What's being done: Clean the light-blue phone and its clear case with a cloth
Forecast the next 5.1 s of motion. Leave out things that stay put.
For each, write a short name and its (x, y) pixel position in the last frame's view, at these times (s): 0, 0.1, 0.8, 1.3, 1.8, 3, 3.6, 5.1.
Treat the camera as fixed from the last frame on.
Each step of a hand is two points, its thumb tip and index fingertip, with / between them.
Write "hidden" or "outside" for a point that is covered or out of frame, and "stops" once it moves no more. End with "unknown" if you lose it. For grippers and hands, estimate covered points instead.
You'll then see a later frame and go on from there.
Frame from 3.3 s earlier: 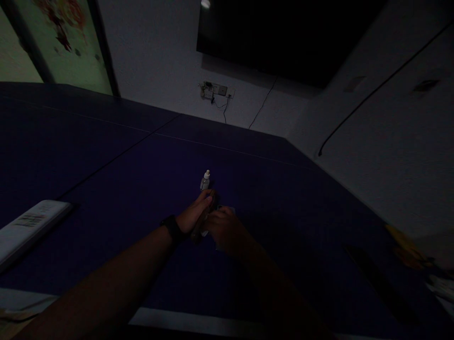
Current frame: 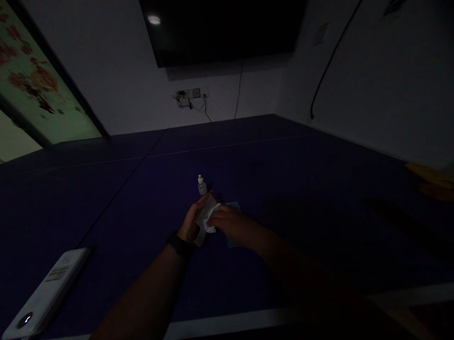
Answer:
clear phone case with printed back: (204, 219) (202, 225) (203, 229) (201, 230) (201, 228) (202, 227) (201, 225) (203, 230)
white cleaning cloth: (211, 220) (204, 243) (224, 193) (209, 230) (211, 227) (209, 229) (201, 252) (214, 203)
left hand: (205, 203)/(212, 193) (207, 201)/(215, 195) (210, 199)/(216, 199) (210, 201)/(217, 200) (209, 200)/(216, 200) (209, 201)/(216, 200) (204, 198)/(212, 198) (206, 199)/(215, 205)
right hand: (211, 228)/(204, 231) (204, 242)/(199, 247) (230, 198)/(220, 198) (210, 227)/(207, 231) (213, 222)/(208, 226) (212, 225)/(207, 227) (202, 252)/(196, 256) (214, 212)/(208, 208)

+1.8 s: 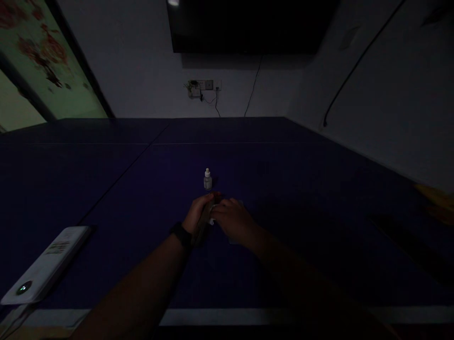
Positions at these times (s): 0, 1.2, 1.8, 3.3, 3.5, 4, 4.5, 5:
clear phone case with printed back: (204, 221) (204, 220) (203, 217) (205, 222) (205, 222) (206, 216) (214, 206) (212, 211)
white cleaning cloth: (212, 221) (211, 223) (201, 244) (218, 198) (218, 202) (220, 209) (232, 198) (243, 192)
left hand: (215, 194)/(221, 195) (215, 195)/(221, 195) (209, 191)/(217, 193) (212, 193)/(220, 200) (209, 191)/(221, 195) (205, 187)/(215, 192) (194, 184)/(211, 184) (194, 185)/(212, 182)
right hand: (215, 216)/(210, 220) (213, 219)/(209, 220) (203, 244)/(196, 247) (218, 206)/(211, 202) (220, 210)/(213, 208) (222, 202)/(215, 205) (221, 200)/(216, 197) (248, 183)/(240, 187)

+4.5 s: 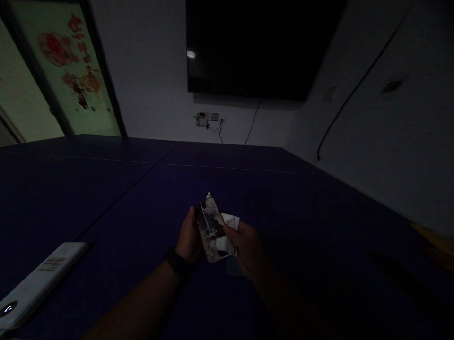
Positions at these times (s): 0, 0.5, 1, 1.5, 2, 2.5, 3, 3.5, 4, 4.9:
clear phone case with printed back: (214, 230) (211, 236) (217, 249) (219, 251) (218, 249) (219, 253) (216, 253) (216, 252) (211, 250) (211, 245)
white cleaning cloth: (231, 224) (242, 219) (224, 222) (222, 220) (233, 219) (222, 221) (214, 229) (219, 227) (214, 231) (215, 237)
left hand: (196, 206)/(212, 208) (196, 208)/(213, 206) (204, 215)/(216, 212) (208, 216)/(226, 216) (207, 215)/(221, 213) (201, 216)/(222, 214) (200, 217)/(222, 218) (200, 218)/(222, 219) (194, 216)/(216, 213) (193, 216)/(214, 212)
right hand: (221, 225)/(216, 222) (247, 210)/(240, 214) (225, 235)/(212, 225) (230, 234)/(215, 222) (239, 225)/(227, 217) (221, 239)/(208, 227) (212, 250)/(205, 225) (211, 246)/(205, 226) (209, 258)/(203, 229) (214, 249)/(203, 240)

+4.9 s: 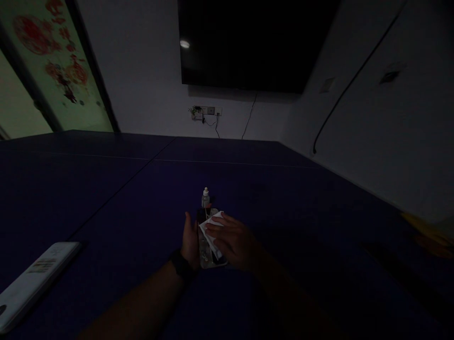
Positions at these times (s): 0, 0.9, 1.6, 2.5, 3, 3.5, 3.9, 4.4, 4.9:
clear phone case with printed back: (209, 241) (209, 236) (204, 232) (203, 231) (203, 227) (203, 225) stops
white cleaning cloth: (212, 232) (219, 233) (211, 231) (215, 227) (205, 237) (208, 242) (201, 244) stops
left hand: (190, 212)/(211, 207) (190, 211)/(209, 207) (188, 209)/(203, 204) (189, 209)/(203, 204) (190, 210)/(204, 205) (188, 209)/(202, 204) (185, 209)/(200, 203) stops
right hand: (211, 245)/(200, 236) (216, 238)/(206, 227) (209, 255)/(200, 234) (208, 244)/(202, 224) (202, 261)/(195, 232) (211, 258)/(197, 245) (207, 256)/(190, 246) (211, 255)/(196, 251) (213, 255)/(195, 247)

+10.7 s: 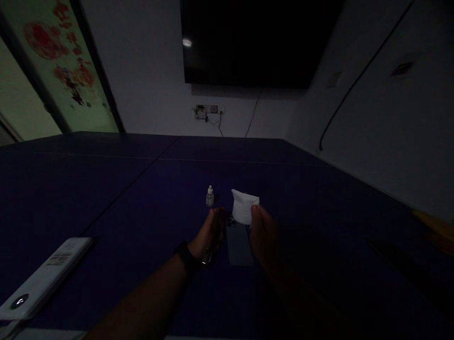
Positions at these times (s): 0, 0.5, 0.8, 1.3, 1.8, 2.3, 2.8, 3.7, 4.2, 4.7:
clear phone case with printed back: (213, 241) (216, 228) (215, 244) (227, 239) (223, 241) (224, 243) (221, 254) (226, 243) (223, 213) hidden
white cleaning cloth: (244, 207) (207, 249) (225, 233) (225, 215) (223, 217) (225, 221) (226, 235) (228, 224) (238, 205) (215, 234)
left hand: (211, 208)/(226, 213) (216, 210)/(225, 212) (215, 218)/(217, 205) (234, 262)/(233, 218) (230, 259)/(227, 221) (232, 261)/(228, 221) (233, 269)/(232, 229) (234, 256)/(228, 219) (227, 228)/(206, 196) unknown
right hand: (247, 209)/(236, 205) (213, 262)/(198, 258) (233, 223)/(226, 237) (235, 220)/(220, 210) (233, 235)/(216, 219) (237, 236)/(219, 223) (239, 252)/(219, 242) (242, 230)/(227, 230) (235, 212)/(227, 213) (210, 236)/(206, 234)

